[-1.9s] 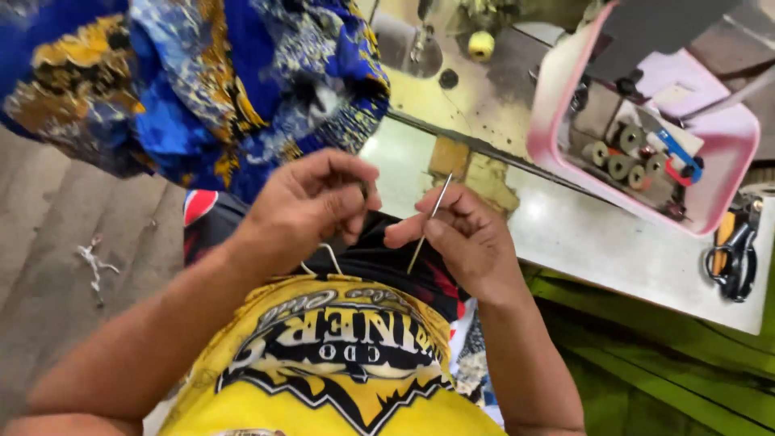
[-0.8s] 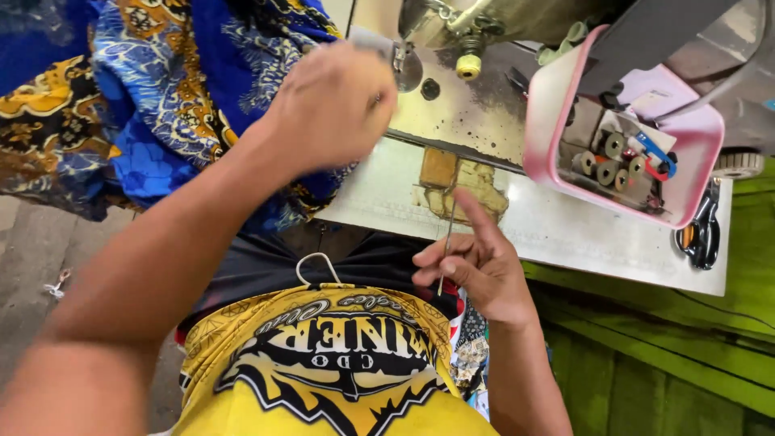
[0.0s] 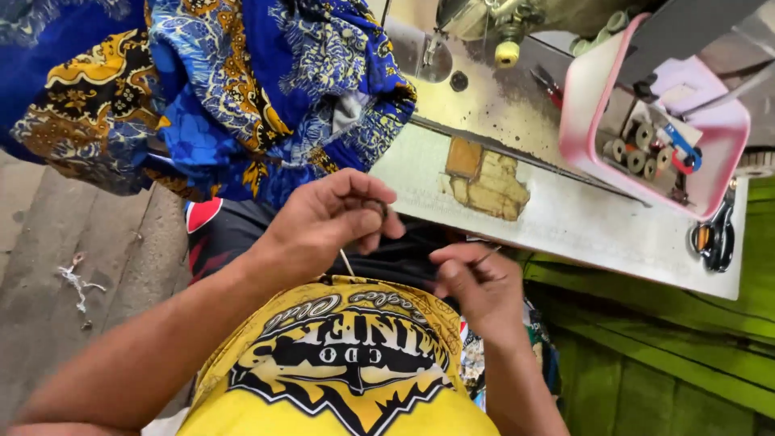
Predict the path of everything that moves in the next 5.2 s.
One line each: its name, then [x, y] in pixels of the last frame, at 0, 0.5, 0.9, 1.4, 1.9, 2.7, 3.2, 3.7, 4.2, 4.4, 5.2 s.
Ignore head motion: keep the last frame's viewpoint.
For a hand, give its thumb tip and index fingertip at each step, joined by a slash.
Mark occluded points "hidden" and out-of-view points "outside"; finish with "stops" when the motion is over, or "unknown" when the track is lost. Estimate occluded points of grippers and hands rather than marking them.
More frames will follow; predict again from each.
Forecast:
small metal bobbin: [375, 212] [392, 243] [469, 304] [497, 306] [491, 248] [464, 264] [422, 205] [441, 156] [464, 95] [482, 141] [522, 204]
thin metal rod: [480, 260] [457, 331] hidden hidden hidden hidden hidden hidden hidden hidden hidden
blue and gold patterned fabric: [212, 91] [212, 91] [212, 91] [212, 91] [212, 91] [212, 91] [212, 91] [226, 64] [355, 268] [381, 274] [441, 298]
left hand: [376, 222]/[397, 195] [394, 252]/[414, 226] [465, 319]/[487, 294] [488, 306]/[521, 302] [492, 261]/[493, 235] [467, 281]/[462, 243] [426, 220]/[428, 192] outside [514, 171]/[547, 153] [483, 177]/[508, 140] [520, 221]/[524, 192]
right hand: [442, 265]/[435, 255] [424, 321]/[416, 317] [434, 339]/[422, 326] [539, 294]/[519, 297] [462, 282]/[446, 287] [469, 275]/[460, 291] [416, 276]/[420, 281] [256, 93]/[262, 65] [546, 391]/[524, 353] [570, 402]/[544, 363] [535, 314]/[515, 303]

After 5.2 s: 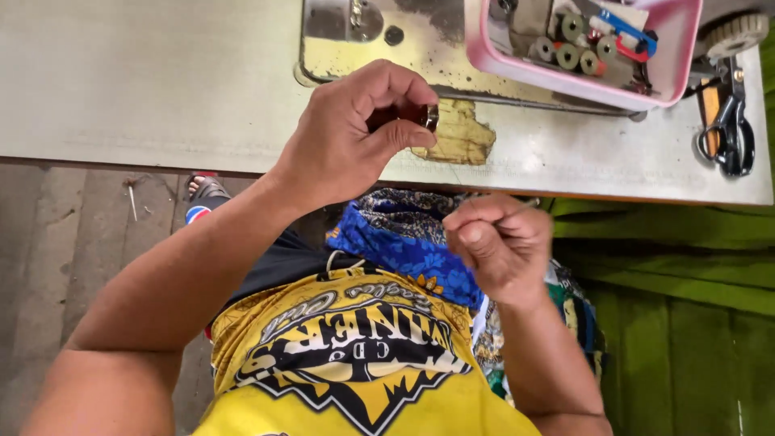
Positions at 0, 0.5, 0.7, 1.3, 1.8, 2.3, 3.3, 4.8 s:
small metal bobbin: [431, 117] [434, 194] [426, 164] [441, 188] [450, 203] [460, 193] [454, 233] [754, 129]
left hand: [435, 136]/[429, 103] [434, 212]/[443, 181] [432, 174]/[431, 152] [443, 204]/[447, 174] [457, 215]/[456, 191] [464, 197]/[461, 177] [457, 238]/[459, 229] [744, 130]/[735, 126]
right hand: [469, 231]/[450, 225] [479, 117]/[478, 116] [436, 166]/[440, 200] [451, 152]/[440, 162] [469, 145]/[455, 147] [459, 160]/[449, 166] [503, 224]/[492, 238] outside

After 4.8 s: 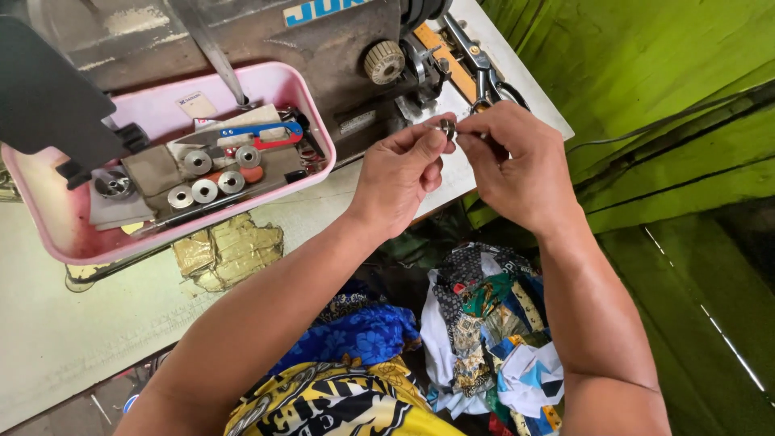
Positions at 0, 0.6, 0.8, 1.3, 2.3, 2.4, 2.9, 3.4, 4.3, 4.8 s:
small metal bobbin: [447, 128] [454, 61] [467, 67] [457, 44] [425, 15] [421, 20] stops
thin metal rod: hidden [457, 61] [464, 66] [449, 43] [421, 16] [418, 21] stops
left hand: [443, 131]/[450, 123] [428, 174]/[399, 98] [452, 212]/[448, 177] [436, 101]/[444, 78] [426, 99]/[436, 104] [424, 104]/[433, 109] [416, 118]/[425, 131] stops
right hand: [463, 131]/[454, 124] [472, 52]/[452, 45] [481, 61]/[464, 52] [472, 34]/[454, 28] [431, 7]/[432, 14] [429, 10]/[431, 22] [434, 7]/[434, 21] [438, 10]/[433, 27] stops

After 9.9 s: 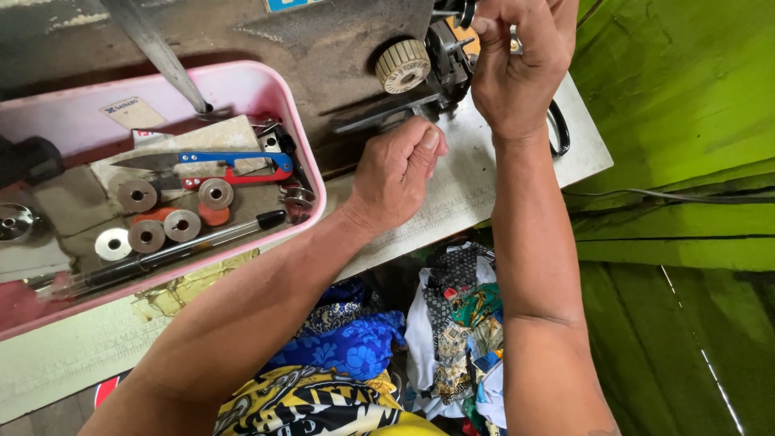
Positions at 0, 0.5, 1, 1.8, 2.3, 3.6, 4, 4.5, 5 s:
left hand: [432, 133]/[439, 156] [432, 133]/[441, 156] [430, 131]/[437, 150] [433, 131]/[440, 156] [436, 132]/[451, 147] [428, 149]/[457, 106] [429, 149]/[457, 107] [430, 143]/[456, 110] [423, 155]/[458, 112]

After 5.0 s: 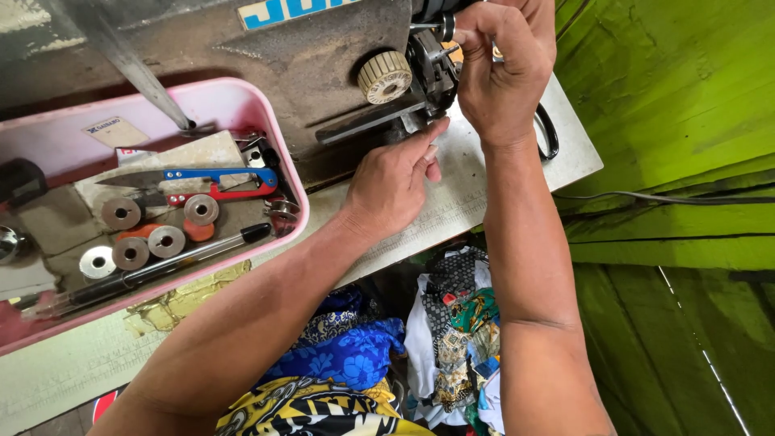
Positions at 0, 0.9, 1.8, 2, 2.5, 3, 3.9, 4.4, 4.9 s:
small metal bobbin: [446, 27] [447, 26] [448, 24] [447, 25] [451, 17] [483, 47] [332, 261] [109, 409] outside
thin metal rod: [434, 25] [434, 25] [435, 23] [434, 24] [437, 16] [470, 49] hidden hidden hidden
left hand: [413, 163]/[446, 120] [424, 156]/[447, 121] [427, 153]/[446, 117] [424, 153]/[444, 116] [424, 153]/[443, 115] [420, 187]/[444, 160] unknown
right hand: [467, 9]/[457, 36] [476, 11]/[459, 41] [475, 6]/[459, 37] [470, 6]/[458, 38] [472, 5]/[466, 31] [519, 48]/[506, 51] [348, 322]/[386, 255] [591, 131]/[600, 180] outside

